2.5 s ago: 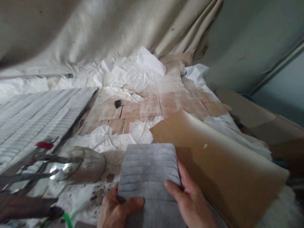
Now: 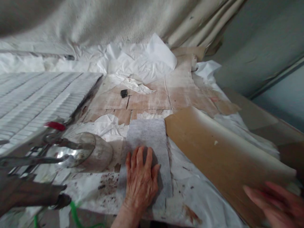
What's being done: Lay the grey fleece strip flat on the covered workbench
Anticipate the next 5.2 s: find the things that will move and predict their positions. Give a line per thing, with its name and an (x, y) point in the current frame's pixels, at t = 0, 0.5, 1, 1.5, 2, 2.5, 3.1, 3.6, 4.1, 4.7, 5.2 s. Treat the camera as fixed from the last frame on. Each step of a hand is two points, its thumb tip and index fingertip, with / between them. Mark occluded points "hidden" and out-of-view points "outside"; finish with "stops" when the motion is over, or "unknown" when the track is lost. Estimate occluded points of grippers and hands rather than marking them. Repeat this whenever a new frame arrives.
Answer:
grey fleece strip (layered stack): (147, 158) (145, 142) stops
grey fleece piece: hidden hidden hidden (150, 178) (149, 175) (150, 176) (149, 176) (156, 184) (151, 181) (147, 179) (149, 178)
left hand: (153, 164)/(150, 149) (153, 165)/(150, 152) (130, 154)/(132, 143) (130, 154)/(132, 147) (126, 151)/(126, 151) (126, 150)/(126, 152) (126, 150)/(126, 153) (113, 172)/(118, 172) unknown

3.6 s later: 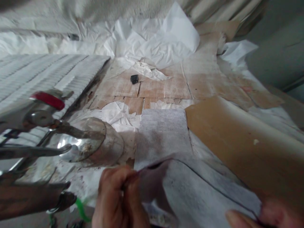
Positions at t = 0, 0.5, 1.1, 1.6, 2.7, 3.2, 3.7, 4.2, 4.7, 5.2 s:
grey fleece piece: (195, 196) (179, 186) (168, 180) (169, 178) (165, 182) (168, 183) (171, 183) (168, 182) (167, 184) (167, 185)

